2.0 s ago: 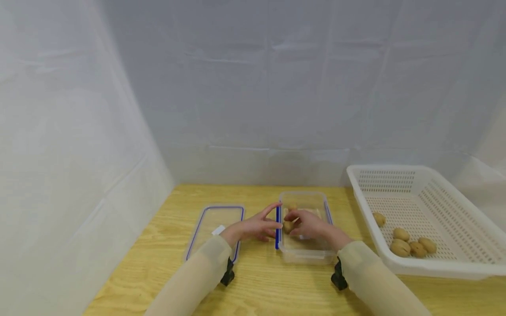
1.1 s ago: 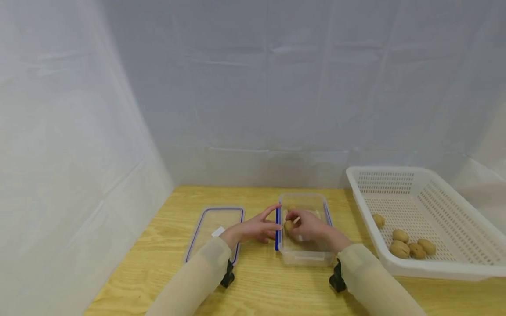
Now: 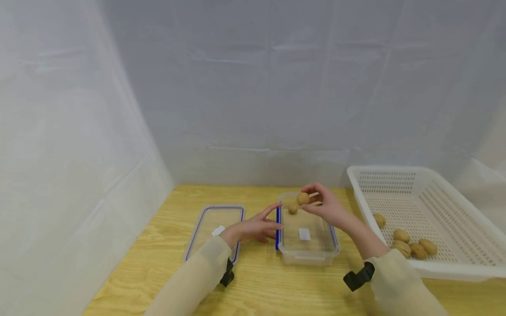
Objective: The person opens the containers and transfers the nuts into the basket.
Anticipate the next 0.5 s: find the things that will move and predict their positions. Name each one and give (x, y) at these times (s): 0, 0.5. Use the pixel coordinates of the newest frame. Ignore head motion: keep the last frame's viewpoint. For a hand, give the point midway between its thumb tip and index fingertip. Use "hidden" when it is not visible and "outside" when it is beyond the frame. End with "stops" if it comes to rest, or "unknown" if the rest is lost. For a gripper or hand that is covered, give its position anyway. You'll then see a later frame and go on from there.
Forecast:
brown walnut: (303, 198) (325, 199)
right hand: (294, 198) (314, 198)

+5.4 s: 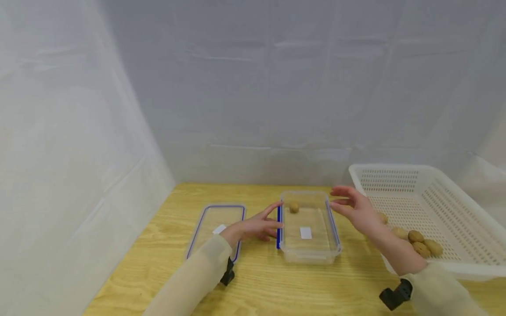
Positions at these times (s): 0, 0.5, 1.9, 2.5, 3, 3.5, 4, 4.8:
small tan walnut: (294, 207) (294, 207) (294, 207) (295, 217) (295, 220) (296, 219) (301, 212) (338, 207)
right hand: (322, 195) (303, 199) (286, 204) (283, 214) (285, 219) (285, 217) (290, 211) (321, 205)

